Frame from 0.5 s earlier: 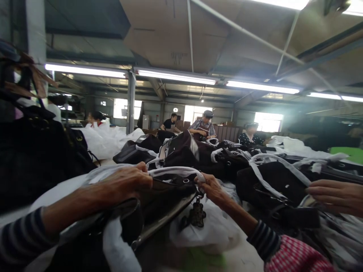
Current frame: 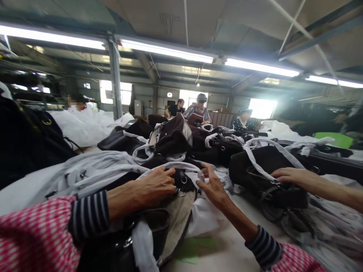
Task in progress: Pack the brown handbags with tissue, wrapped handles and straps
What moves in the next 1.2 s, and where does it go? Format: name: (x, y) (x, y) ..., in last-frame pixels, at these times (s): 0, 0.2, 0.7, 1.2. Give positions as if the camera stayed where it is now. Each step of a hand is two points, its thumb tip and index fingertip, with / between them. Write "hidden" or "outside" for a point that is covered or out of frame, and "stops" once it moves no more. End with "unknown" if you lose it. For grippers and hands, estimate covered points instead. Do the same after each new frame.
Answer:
brown handbag with white-wrapped handles: (145, 225) (147, 224) (141, 237) (140, 241)
left hand: (164, 190)/(164, 195) (156, 182)/(161, 186) (156, 205)/(160, 210) (162, 201)/(167, 200)
right hand: (201, 182)/(200, 168) (197, 187)/(192, 185) (179, 203)/(178, 204) (181, 208)/(176, 208)

